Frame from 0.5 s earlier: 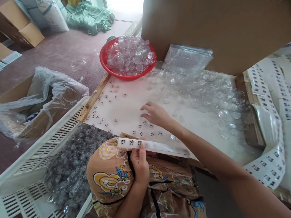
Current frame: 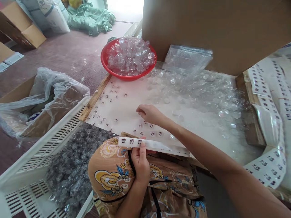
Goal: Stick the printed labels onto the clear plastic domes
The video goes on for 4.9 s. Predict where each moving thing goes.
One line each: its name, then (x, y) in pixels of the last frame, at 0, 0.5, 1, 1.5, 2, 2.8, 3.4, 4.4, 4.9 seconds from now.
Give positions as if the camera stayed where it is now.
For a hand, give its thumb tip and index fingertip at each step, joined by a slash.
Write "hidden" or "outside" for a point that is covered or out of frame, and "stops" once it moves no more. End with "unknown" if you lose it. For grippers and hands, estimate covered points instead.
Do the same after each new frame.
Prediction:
small panda label: (140, 142) (140, 141) (146, 124) (140, 117) (138, 118) (135, 120) stops
small panda label: (132, 142) (132, 140) (134, 140) (133, 141) (134, 141) (148, 108) hidden (139, 113) (139, 113)
small panda label: (123, 141) (124, 140) (126, 139) (126, 140) (126, 140) (126, 139) (127, 139) (159, 116) (152, 118)
left hand: (142, 143)/(145, 139) (144, 142)/(148, 140) (150, 143)/(149, 140) (150, 143)/(148, 140) (150, 143)/(148, 140) (149, 143)/(149, 141) (150, 143)/(150, 141) stops
right hand: (141, 113)/(136, 113) (142, 136)/(140, 136) (145, 123)/(146, 125) (142, 116)/(142, 117) (140, 118)/(136, 115) (150, 107)/(152, 108) (145, 111)/(143, 107) (163, 116)/(163, 116) (155, 117)/(154, 118)

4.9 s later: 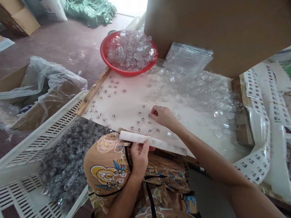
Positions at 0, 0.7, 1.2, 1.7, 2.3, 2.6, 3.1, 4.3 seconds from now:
white label backing strip: (153, 142) (137, 182) (166, 173) (129, 142) (125, 141) (123, 134) (126, 129) (128, 131)
small panda label: (150, 115) (143, 115) stops
small panda label: hidden hidden hidden hidden (158, 134) (159, 127) (165, 117) hidden
small panda label: hidden hidden hidden hidden (152, 135) (153, 129) (153, 126) (153, 129)
small panda label: hidden hidden hidden (132, 141) (137, 138) (138, 131) (139, 128) (140, 130)
small panda label: hidden hidden hidden hidden (129, 140) (129, 132) (131, 128) (133, 130)
small panda label: hidden hidden hidden hidden (120, 142) (119, 135) (123, 129) (124, 130)
small panda label: hidden hidden hidden (115, 144) (110, 144) (109, 137) (114, 130) (116, 131)
small panda label: hidden hidden hidden (105, 144) (99, 146) (98, 139) (105, 131) (107, 131)
left hand: (149, 140)/(147, 138) (132, 159)/(141, 161) (153, 147)/(152, 145) (149, 141)/(145, 133) (144, 136)/(142, 131) (145, 129)/(142, 124) (147, 126)/(145, 124) (148, 129)/(145, 126)
right hand: (153, 115)/(152, 115) (155, 116)/(152, 115) (153, 130)/(144, 131) (153, 139)/(153, 142) (161, 133)/(160, 134) (163, 127)/(161, 126) (166, 118)/(167, 119) (157, 127)/(155, 129)

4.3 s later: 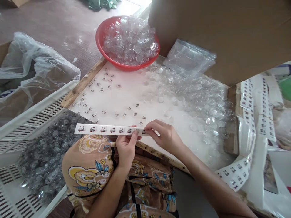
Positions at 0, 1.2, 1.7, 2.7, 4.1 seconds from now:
white label backing strip: (116, 130) (115, 130) (111, 135) (115, 132) (116, 132)
small panda label: (144, 131) (141, 107) hidden hidden hidden
small panda label: (130, 131) (129, 131) (124, 132) (129, 133) (131, 133)
small panda label: (122, 130) (120, 130) (115, 134) (121, 133) (123, 132)
small panda label: (113, 130) (112, 130) (106, 135) (113, 132) (114, 132)
small panda label: (103, 130) (102, 130) (96, 136) (103, 132) (105, 132)
small panda label: (93, 129) (92, 129) (84, 138) (91, 132) (93, 131)
right hand: (148, 130)/(146, 132) (143, 107)/(141, 103) (138, 126)/(133, 110) (152, 109)/(148, 104) (147, 104)/(146, 98)

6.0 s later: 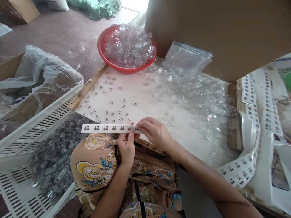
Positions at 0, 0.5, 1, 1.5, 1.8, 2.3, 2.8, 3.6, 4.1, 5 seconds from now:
white label backing strip: (118, 128) (120, 128) (120, 128) (120, 130) (124, 128) (126, 129) (128, 128) stops
small panda label: (137, 128) (149, 109) (142, 111) hidden hidden hidden hidden hidden hidden hidden
small panda label: (130, 128) (130, 128) (130, 129) (133, 130) (136, 129) (150, 116) hidden hidden hidden hidden
small panda label: (122, 128) (123, 127) (123, 128) (126, 130) hidden hidden hidden (142, 104) (139, 111) hidden
small panda label: (114, 128) (115, 127) (115, 127) (118, 130) (122, 128) (124, 128) (125, 127) stops
small panda label: (105, 128) (106, 126) (107, 127) (109, 130) (114, 127) (116, 126) (117, 125) (119, 125) stops
small panda label: (96, 128) (98, 125) (98, 126) (99, 130) (105, 127) (108, 125) (109, 124) (112, 123) stops
left hand: (133, 129)/(133, 124) (133, 130)/(134, 125) (133, 130)/(135, 125) (128, 130)/(124, 120) (129, 129)/(129, 122) (130, 130)/(131, 124) (132, 129)/(128, 120) (129, 129)/(131, 123) (130, 129)/(132, 123) (136, 129)/(135, 133)
right hand: (140, 129)/(137, 129) (151, 107)/(152, 109) (144, 110)/(142, 108) (136, 128)/(134, 129) (142, 126)/(141, 128) (153, 116)/(153, 117) (142, 121)/(140, 117) (143, 102)/(145, 103) (142, 109)/(139, 106) (129, 130)/(127, 133)

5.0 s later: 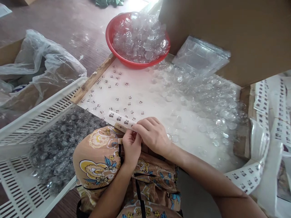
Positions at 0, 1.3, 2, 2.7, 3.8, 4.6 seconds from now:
small panda label: (133, 126) (134, 98) hidden hidden hidden hidden
small panda label: (126, 122) (128, 123) (154, 99) (152, 102) hidden hidden
small panda label: (119, 119) (121, 119) (121, 120) (121, 120) (122, 122) (140, 113)
right hand: (136, 130)/(134, 132) (134, 102)/(133, 101) (157, 101)/(158, 102) (156, 100)/(154, 100) (127, 120)/(125, 122) (144, 110)/(144, 113)

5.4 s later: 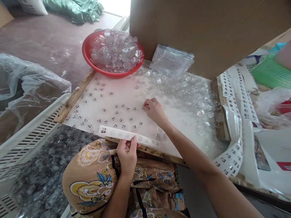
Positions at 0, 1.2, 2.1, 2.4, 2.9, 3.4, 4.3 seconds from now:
white label backing strip: (130, 136) (127, 138) (136, 140) (137, 143) (138, 153) (139, 148) (140, 148)
clear plastic dome: hidden hidden hidden hidden (151, 113) (149, 117) (148, 121)
left hand: (136, 137)/(134, 134) (133, 139)/(130, 135) (140, 140)/(137, 136) (141, 143)/(138, 139) (141, 153)/(138, 148) (142, 148)/(140, 144) (143, 148)/(141, 144)
right hand: (145, 107)/(144, 107) (154, 115)/(149, 108) (148, 116)/(144, 111) (154, 118)/(147, 112) (153, 112)/(150, 112) (151, 117)/(148, 118) (149, 122)/(150, 123)

